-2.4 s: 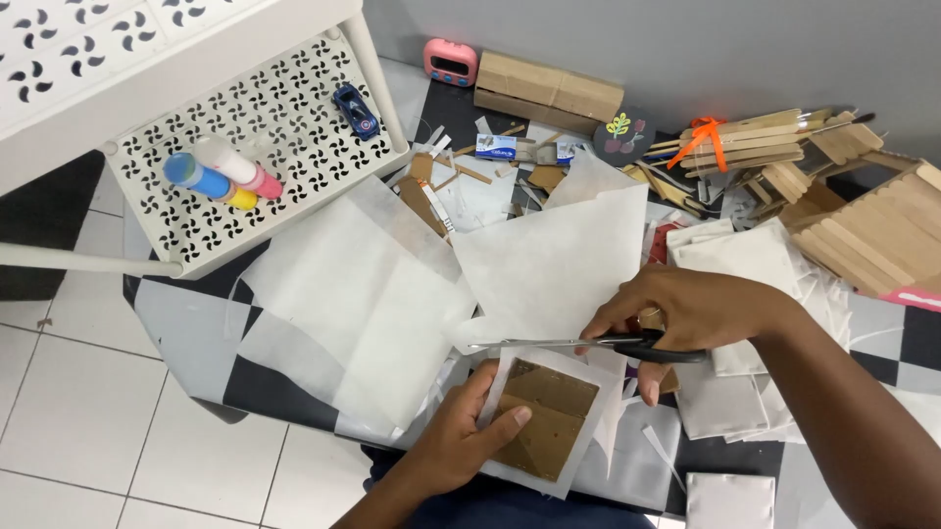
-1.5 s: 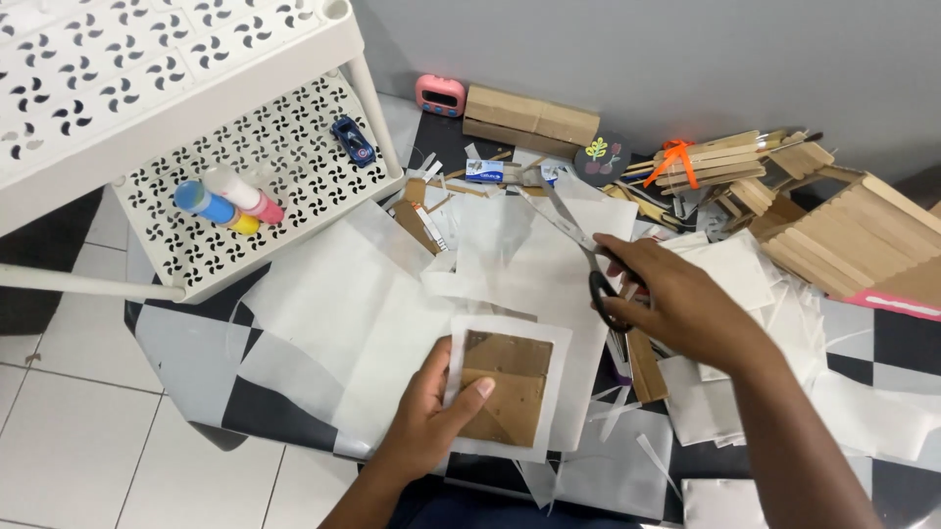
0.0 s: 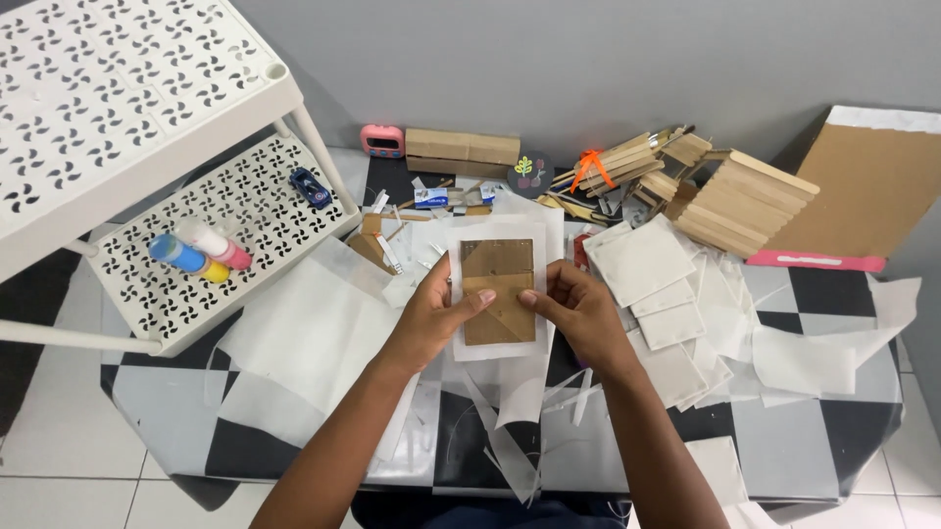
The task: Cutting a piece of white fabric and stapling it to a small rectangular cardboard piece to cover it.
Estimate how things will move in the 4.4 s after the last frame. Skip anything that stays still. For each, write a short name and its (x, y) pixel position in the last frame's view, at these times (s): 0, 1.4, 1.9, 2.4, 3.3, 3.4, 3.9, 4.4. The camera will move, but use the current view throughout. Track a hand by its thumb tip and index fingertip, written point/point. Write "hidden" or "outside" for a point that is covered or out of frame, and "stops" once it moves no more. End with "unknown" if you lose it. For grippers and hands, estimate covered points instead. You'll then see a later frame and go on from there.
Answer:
left hand: (496, 293)/(493, 254) (486, 291)/(494, 257) (483, 290)/(487, 254) (482, 292)/(482, 253) (478, 289)/(482, 254) (479, 291)/(484, 258) (474, 296)/(478, 262) (476, 300)/(485, 266)
right hand: (521, 295)/(528, 291) (501, 251)/(506, 233) (496, 245)/(500, 228) (490, 247)/(495, 225) (494, 245)/(491, 238) (500, 245)/(491, 240) (498, 257)/(502, 239) (509, 263)/(497, 242)

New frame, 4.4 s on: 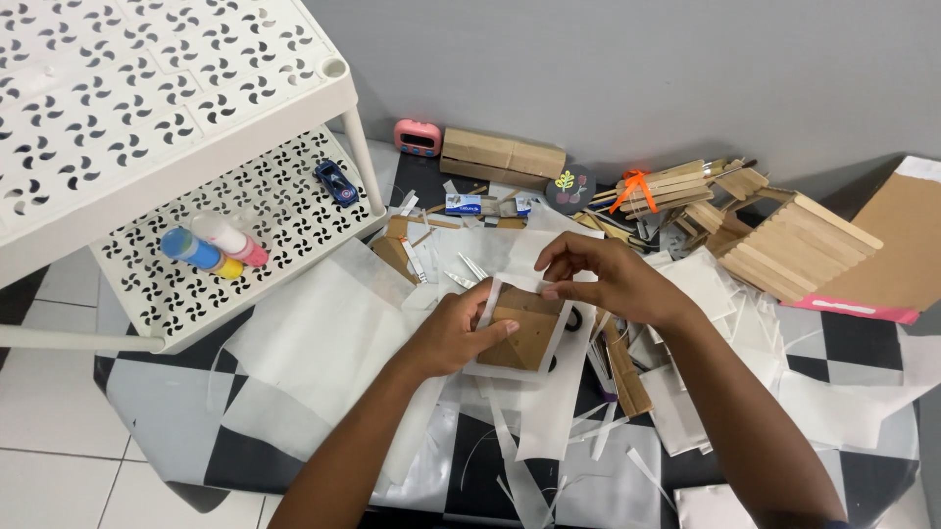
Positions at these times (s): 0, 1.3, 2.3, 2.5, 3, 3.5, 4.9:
cardboard rectangle with white fabric cover: (522, 328) (539, 283) (515, 247) (499, 241) stops
small purple stapler: (601, 375) hidden (625, 333) (547, 306) (527, 305) stops
left hand: (508, 330)/(519, 291) (533, 328)/(537, 325) (519, 298)/(489, 322) (505, 298)/(502, 303) (500, 299)/(492, 313) (511, 299)/(504, 305) (490, 292)/(484, 293)
right hand: (549, 295)/(538, 271) (547, 335)/(552, 341) (622, 357)/(627, 319) (550, 314)/(549, 293) (522, 313)/(530, 287) stops

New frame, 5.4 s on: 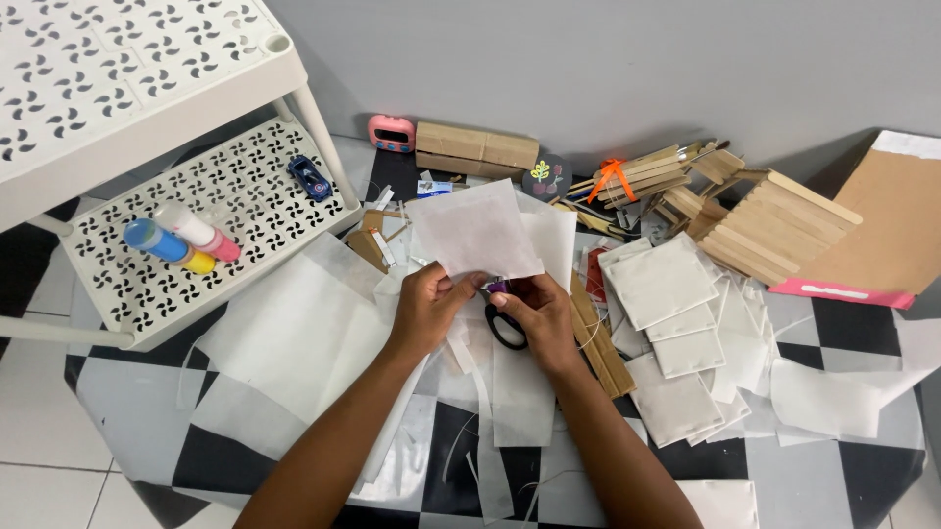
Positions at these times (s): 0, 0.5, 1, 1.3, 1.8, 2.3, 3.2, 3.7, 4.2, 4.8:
cardboard rectangle with white fabric cover: (473, 235) (476, 233) (478, 233) (484, 236) (468, 225) (495, 278) (489, 264) (481, 258) (471, 262) (470, 264)
small purple stapler: (494, 287) (495, 286) (500, 286) (504, 285) (543, 289) (571, 292) (562, 298) (555, 301) (552, 301) (546, 307)
left hand: (470, 282)/(464, 282) (474, 282)/(470, 280) (479, 280)/(473, 284) (474, 284)/(471, 284) (457, 256)/(461, 264) (457, 275)/(462, 270) (484, 277)/(474, 272) (481, 282)/(467, 262) (497, 290)/(469, 251) (496, 294)/(487, 260)
right hand: (490, 295)/(501, 278) (492, 296)/(503, 279) (495, 296)/(505, 282) (502, 293)/(508, 284) (552, 289)/(536, 268) (536, 281)/(541, 270) (526, 285)/(531, 291) (516, 291)/(525, 302) (511, 291)/(525, 296) (507, 296)/(511, 297)

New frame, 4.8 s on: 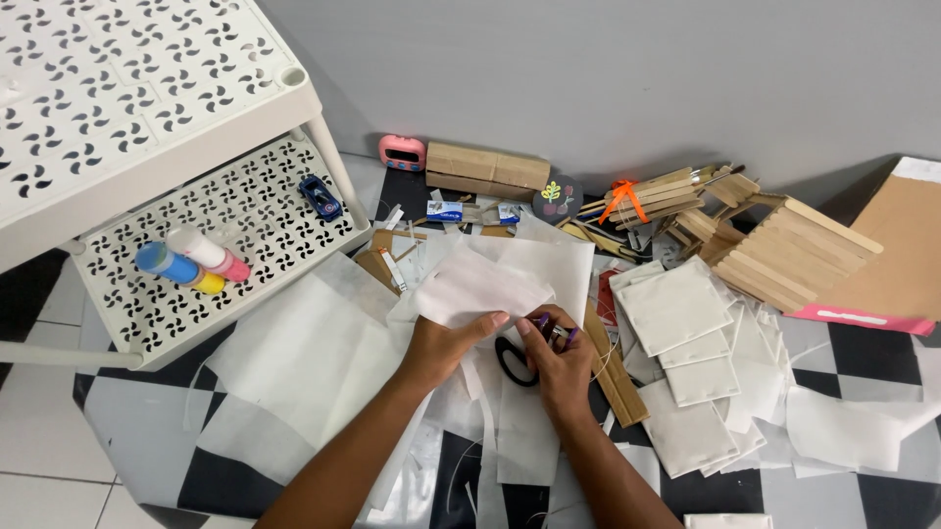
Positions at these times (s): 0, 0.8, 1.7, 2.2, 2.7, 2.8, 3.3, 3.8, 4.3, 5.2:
cardboard rectangle with white fabric cover: (479, 288) (491, 287) (484, 272) (487, 274) (491, 280) (491, 280) (490, 279) (492, 278) (490, 271) (515, 288)
small purple stapler: (556, 332) (561, 327) (540, 328) (517, 325) (519, 328) (519, 328) (515, 328) (518, 326) (517, 321) (578, 318)
left hand: (506, 320)/(497, 284) (501, 319)/(488, 286) (490, 323)/(483, 310) (499, 319)/(490, 302) (503, 322)/(496, 306) (502, 324)/(495, 307) (500, 323)/(494, 306) (499, 323)/(492, 310) (498, 314)/(489, 301) (502, 312)/(500, 311)
right hand: (516, 320)/(521, 321) (521, 314)/(530, 335) (503, 326)/(513, 321) (508, 331)/(507, 326) (509, 332)/(518, 316) (510, 336)/(519, 318) (508, 338)/(519, 318) (511, 335)/(520, 325) (511, 330)/(516, 315) (547, 311)/(555, 304)

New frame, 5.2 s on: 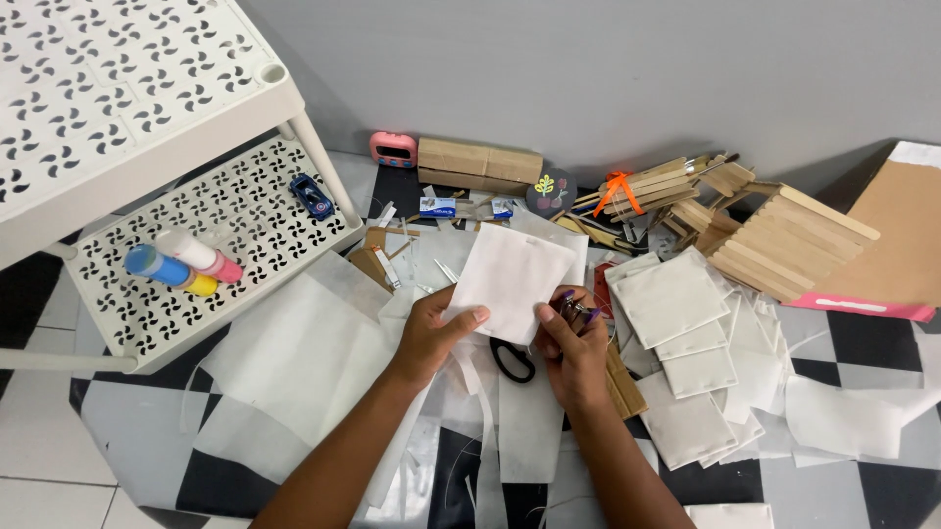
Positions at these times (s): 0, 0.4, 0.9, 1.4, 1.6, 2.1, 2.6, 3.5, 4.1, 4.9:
cardboard rectangle with white fabric cover: (509, 282) (502, 268) (492, 268) (495, 267) (497, 271) (504, 286) (484, 292) (469, 283) (494, 274) (473, 288)
small purple stapler: (573, 312) (553, 322) (567, 313) (561, 315) (584, 309) (551, 346) (536, 347) (542, 331) (566, 326) (533, 350)
left hand: (495, 307)/(493, 306) (483, 301)/(484, 305) (493, 302)/(491, 307) (491, 305)/(491, 310) (501, 307)/(497, 300) (506, 313)/(503, 274) (500, 311)/(512, 318) (499, 301)/(503, 320) (512, 315)/(526, 320) (489, 324)/(506, 305)
right hand: (541, 305)/(549, 298) (516, 321)/(529, 313) (533, 307)/(546, 302) (526, 311)/(541, 306) (547, 301)/(562, 296) (535, 318)/(533, 325) (510, 329)/(512, 318) (510, 319)/(513, 312) (527, 316)/(542, 313) (529, 319)/(519, 316)

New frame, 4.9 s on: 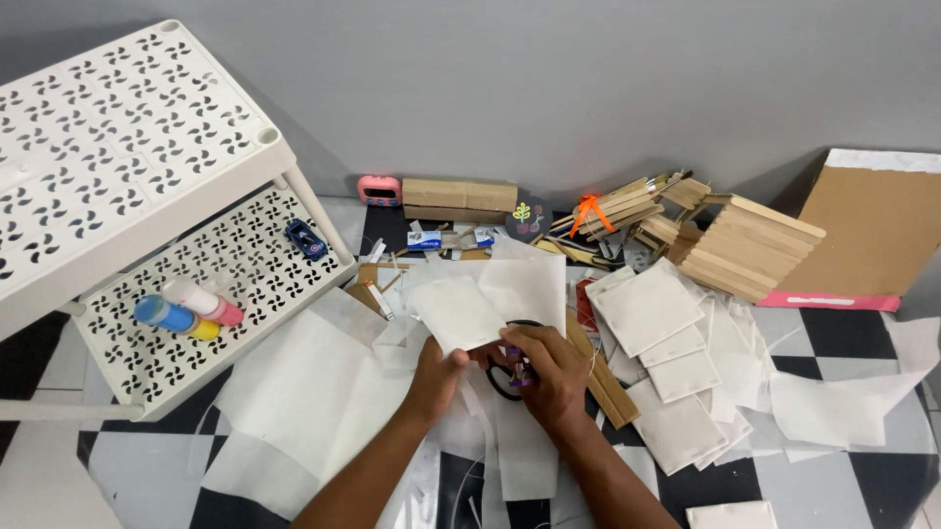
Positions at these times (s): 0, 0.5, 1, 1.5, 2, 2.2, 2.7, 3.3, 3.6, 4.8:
small purple stapler: (518, 364) (515, 369) (519, 358) (523, 339) (504, 336) (502, 338) (525, 338) (559, 340) (555, 340) (530, 346)
left hand: (474, 343)/(491, 326) (470, 339)/(481, 316) (482, 335)/(473, 306) (488, 342)/(469, 310) (494, 344)/(468, 305) (490, 345)/(470, 304) (486, 340)/(471, 303) (506, 349)/(480, 313) (501, 350)/(482, 322) (495, 343)/(468, 304)
right hand: (511, 336)/(501, 333) (505, 343)/(498, 337) (496, 338)/(496, 326) (527, 331)/(514, 314) (499, 351)/(500, 321) (501, 350)/(502, 323) (506, 352)/(520, 320) (521, 334)/(540, 331) (521, 334)/(530, 333) (496, 356)/(522, 327)

